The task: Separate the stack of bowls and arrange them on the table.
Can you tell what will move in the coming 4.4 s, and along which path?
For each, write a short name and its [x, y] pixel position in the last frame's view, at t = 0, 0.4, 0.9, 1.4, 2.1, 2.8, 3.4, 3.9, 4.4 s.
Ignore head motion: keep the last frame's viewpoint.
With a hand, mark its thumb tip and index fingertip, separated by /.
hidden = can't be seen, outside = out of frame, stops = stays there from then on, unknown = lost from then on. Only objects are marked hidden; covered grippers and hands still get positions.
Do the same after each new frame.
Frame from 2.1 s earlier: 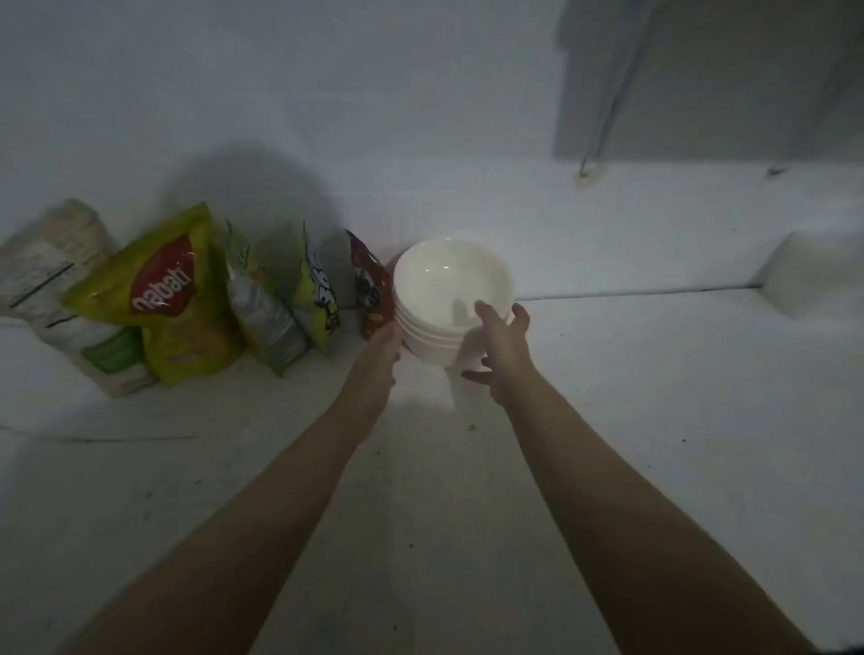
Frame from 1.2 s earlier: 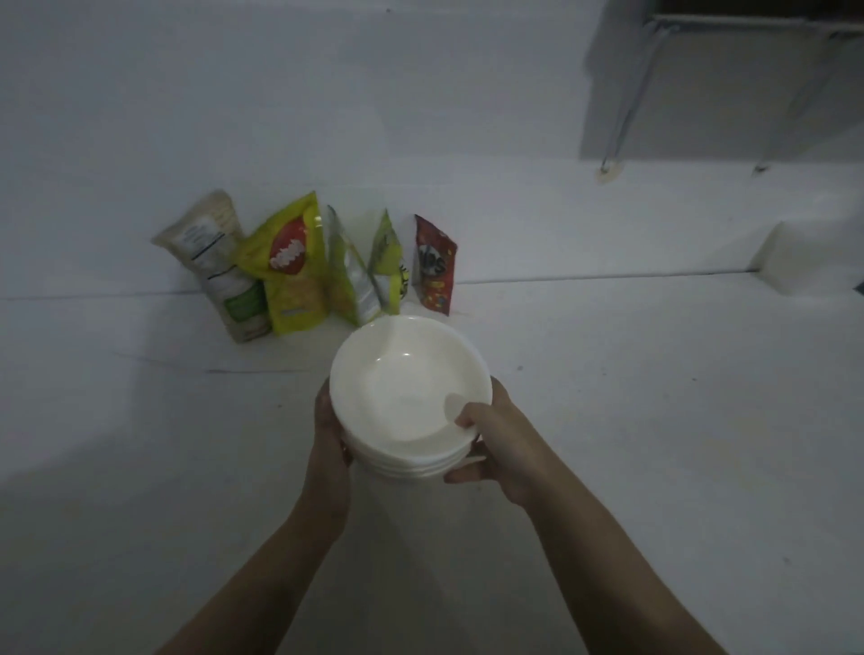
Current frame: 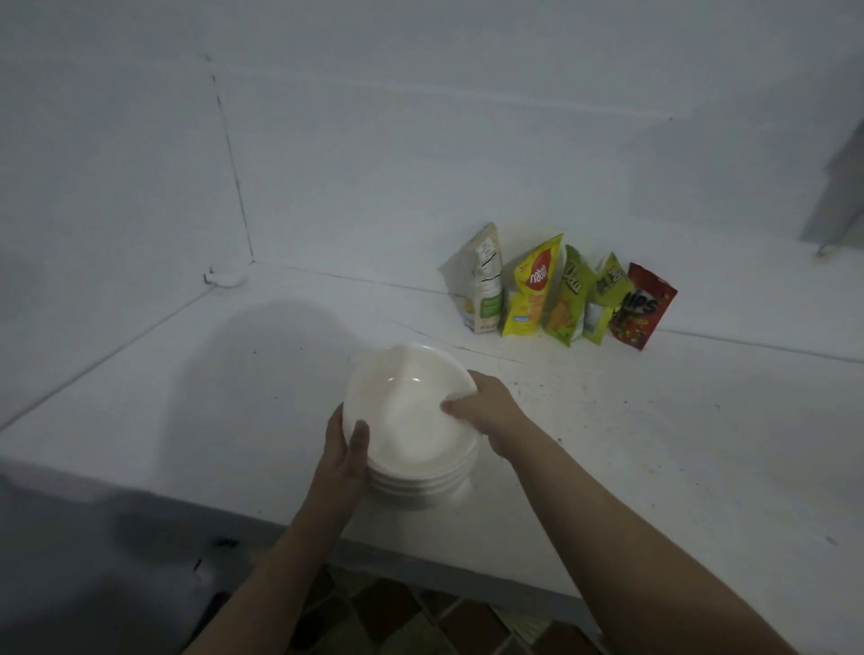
small white bowl: [410, 408] [412, 394] [530, 365] [772, 411] [818, 414] stops
small white bowl: hidden hidden hidden [638, 411] [651, 421] [680, 386] stops
small white bowl: hidden hidden hidden hidden hidden [595, 412] [561, 331] [523, 358] [517, 354]
small white bowl: hidden hidden hidden hidden hidden hidden [512, 353] [418, 304] [398, 335]
left hand: [367, 423]/[353, 392] [361, 390]/[351, 365] [477, 337]/[503, 333] [634, 399]/[625, 398] [663, 400]/[660, 398] [588, 405]/[580, 400] [516, 349]/[493, 333] [392, 288]/[384, 294] [383, 322]/[381, 329]
right hand: [447, 408]/[440, 380] [464, 362]/[438, 323] [582, 377]/[616, 313] outside [720, 422]/[703, 412] [719, 422]/[704, 422] [628, 321]/[631, 285] [543, 371]/[561, 381] [521, 396]/[531, 391]

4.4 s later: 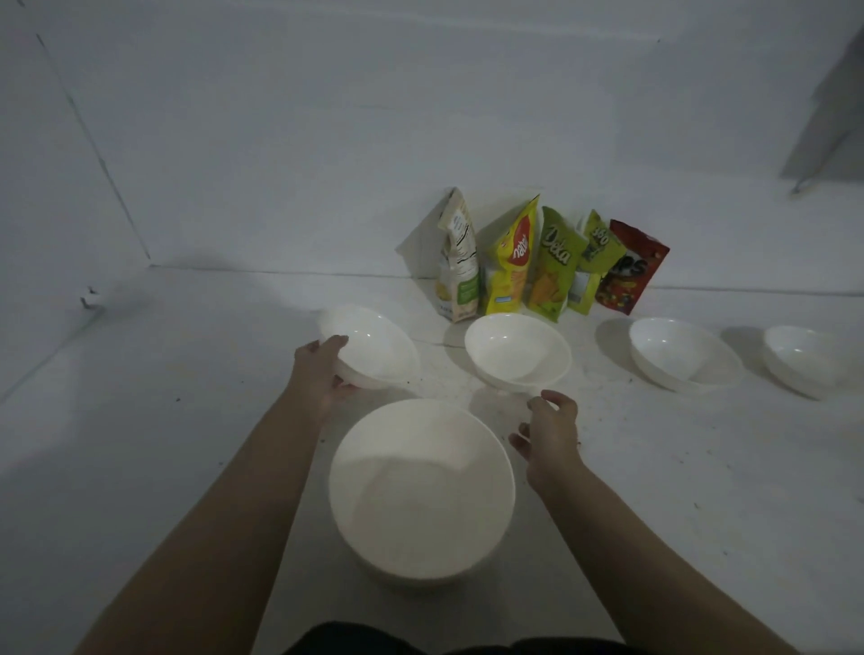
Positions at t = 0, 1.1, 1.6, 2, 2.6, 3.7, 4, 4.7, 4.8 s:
large white bowl: hidden [468, 472] [499, 495] [483, 493] [463, 446] [473, 440] stops
large white bowl: hidden [502, 461] [538, 498] [520, 491] [574, 413] [703, 381] [708, 441] [684, 434] [682, 434]
large white bowl: [421, 488] [523, 457] [558, 499] [538, 492] [615, 431] [729, 405] [854, 402] [773, 416] [771, 418]
left hand: [349, 337]/[345, 343] [463, 400]/[467, 374] [554, 422]/[545, 384] [525, 435]/[532, 382] [398, 430]/[424, 390] [737, 432]/[722, 341] [650, 403]/[648, 405] [655, 441]/[613, 397] [642, 433]/[610, 391]
right hand: [533, 403]/[540, 393] [546, 401]/[529, 425] [526, 391]/[507, 427] [510, 391]/[489, 422] [622, 358]/[602, 368] [846, 387]/[806, 411] outside [854, 464]/[831, 467] [855, 466]/[833, 469]

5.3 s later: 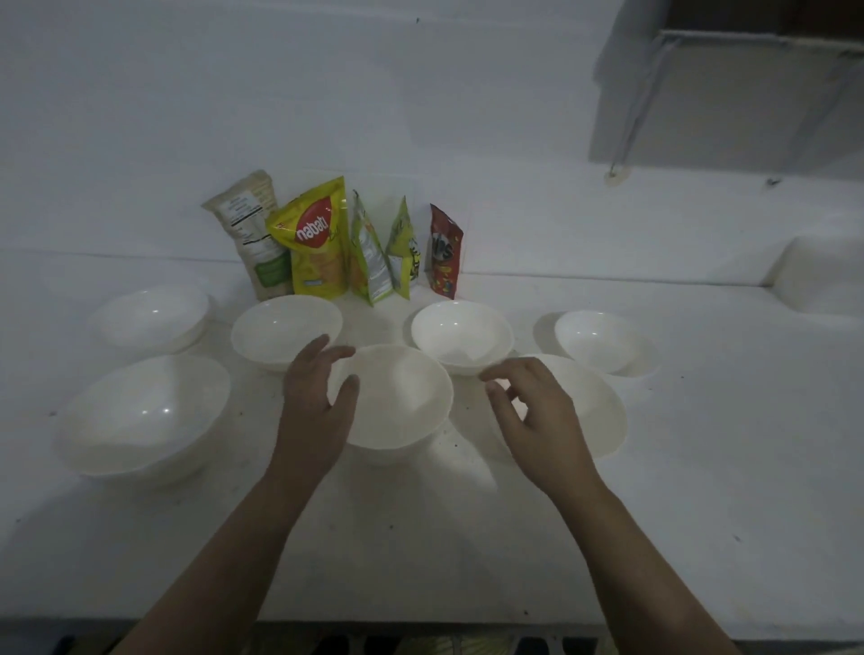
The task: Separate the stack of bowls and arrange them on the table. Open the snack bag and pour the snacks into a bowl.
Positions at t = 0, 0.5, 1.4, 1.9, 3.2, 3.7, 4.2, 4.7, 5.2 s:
jackfruit chips bag: [252, 235] [252, 235] [245, 246] [82, 112] outside outside outside outside outside
left hand: [351, 378]/[354, 353] [186, 253]/[204, 248] [57, 173]/[90, 189] [45, 142]/[51, 142] outside outside outside outside outside
right hand: [491, 385]/[479, 381] [281, 236]/[281, 258] [237, 190]/[258, 177] [106, 106]/[106, 47] outside outside outside outside outside

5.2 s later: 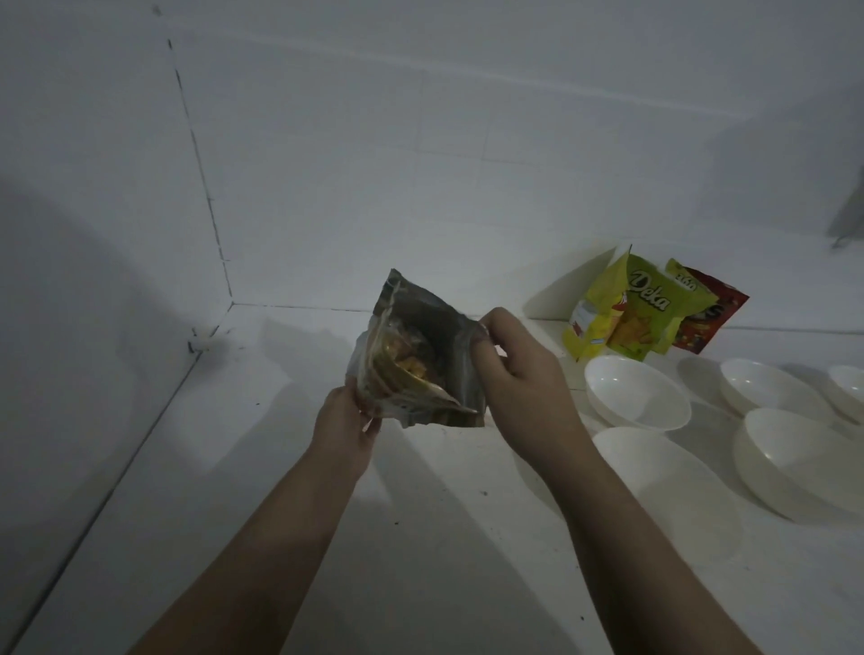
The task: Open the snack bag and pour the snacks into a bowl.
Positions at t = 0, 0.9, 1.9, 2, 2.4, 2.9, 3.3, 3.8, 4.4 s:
jackfruit chips bag: [419, 358] [472, 377] [466, 325] [464, 325] [464, 321] [446, 324] [434, 322] [528, 319] [623, 332]
left hand: [361, 397]/[371, 384] [398, 355]/[414, 370] [383, 301]/[399, 307] [382, 298]/[400, 306] [385, 288]/[400, 296] [364, 291]/[379, 300] [348, 303]/[363, 306] [445, 291]/[458, 297] [557, 296]/[571, 303]
right hand: [475, 329]/[478, 358] [530, 312]/[531, 353] [531, 284]/[520, 302] [528, 289]/[528, 313] [527, 297]/[530, 322] [510, 287]/[503, 306] [502, 272]/[495, 297] [609, 276]/[604, 299] [683, 316]/[671, 335]

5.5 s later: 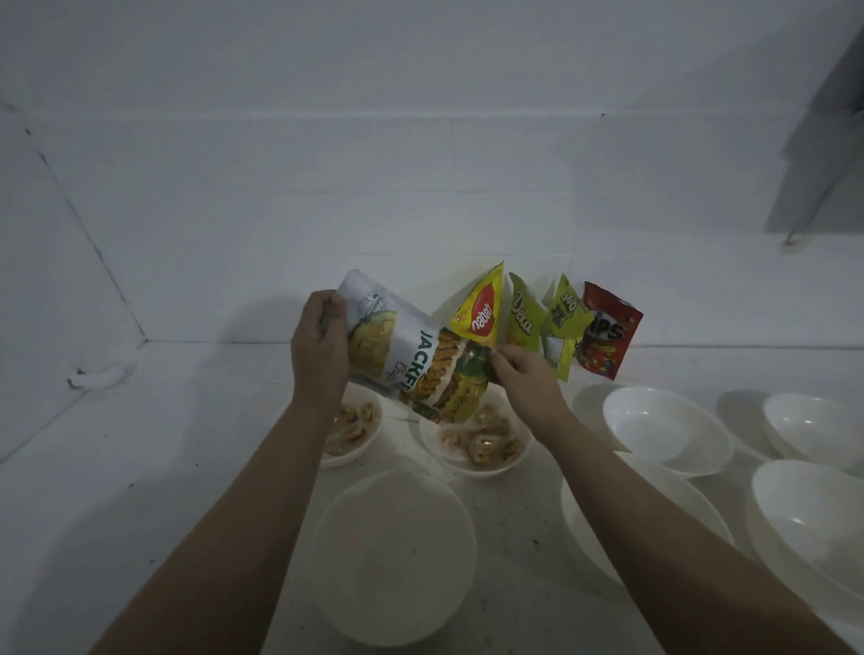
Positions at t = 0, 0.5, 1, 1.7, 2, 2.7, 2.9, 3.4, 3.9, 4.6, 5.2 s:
jackfruit chips bag: [412, 351] [418, 348] [451, 349] [470, 345] [475, 341] [482, 327] [488, 316] [455, 326] [396, 311] [550, 332] outside
left hand: [337, 298]/[350, 309] [354, 293]/[363, 305] [423, 284]/[423, 288] [441, 308]/[448, 294] [436, 298]/[448, 290] [443, 376]/[451, 367] [445, 362]/[453, 351] [414, 289]/[425, 285] [356, 299]/[367, 291] [481, 332]/[495, 316] outside
right hand: [492, 347]/[492, 375] [461, 334]/[457, 332] [457, 276]/[449, 284] [507, 297]/[499, 293] [516, 294]/[506, 290] [537, 268]/[529, 265] [545, 254]/[537, 253] [487, 373]/[482, 360] [494, 374]/[491, 365] [656, 418]/[641, 398] outside

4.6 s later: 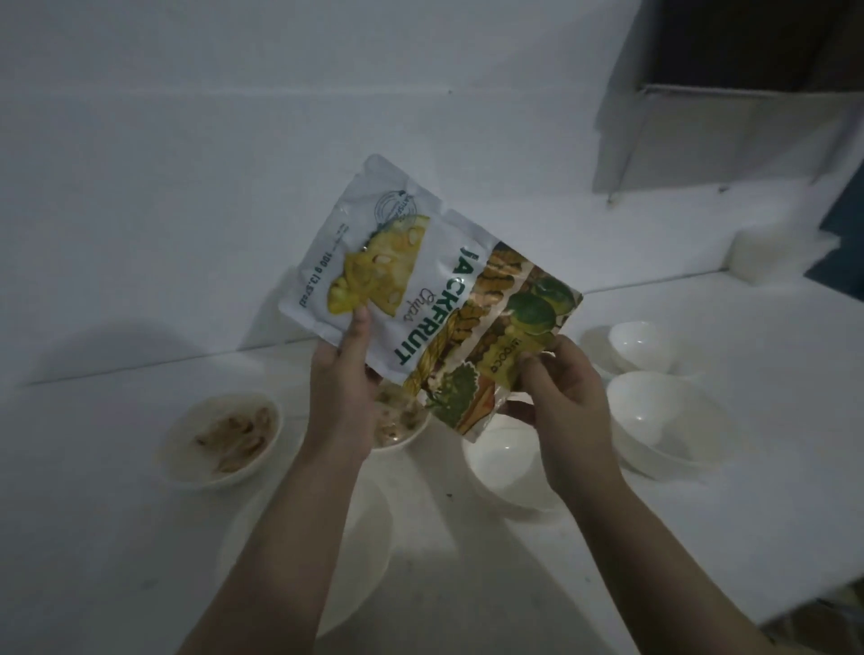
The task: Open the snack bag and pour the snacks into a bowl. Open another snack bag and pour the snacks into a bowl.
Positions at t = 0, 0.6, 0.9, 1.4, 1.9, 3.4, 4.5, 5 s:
jackfruit chips bag: [429, 297] outside outside outside outside hidden hidden hidden
yellow Nabati snack bag: [371, 252] [371, 252] [371, 252] [371, 252] [371, 252] [371, 252] [376, 306] [356, 281]
left hand: [365, 308]/[376, 291] outside outside outside outside [851, 374]/outside [363, 271]/[354, 265] [336, 238]/[329, 255]
right hand: [528, 357]/[513, 343] outside outside outside outside outside [447, 260]/[443, 284] [438, 272]/[438, 297]

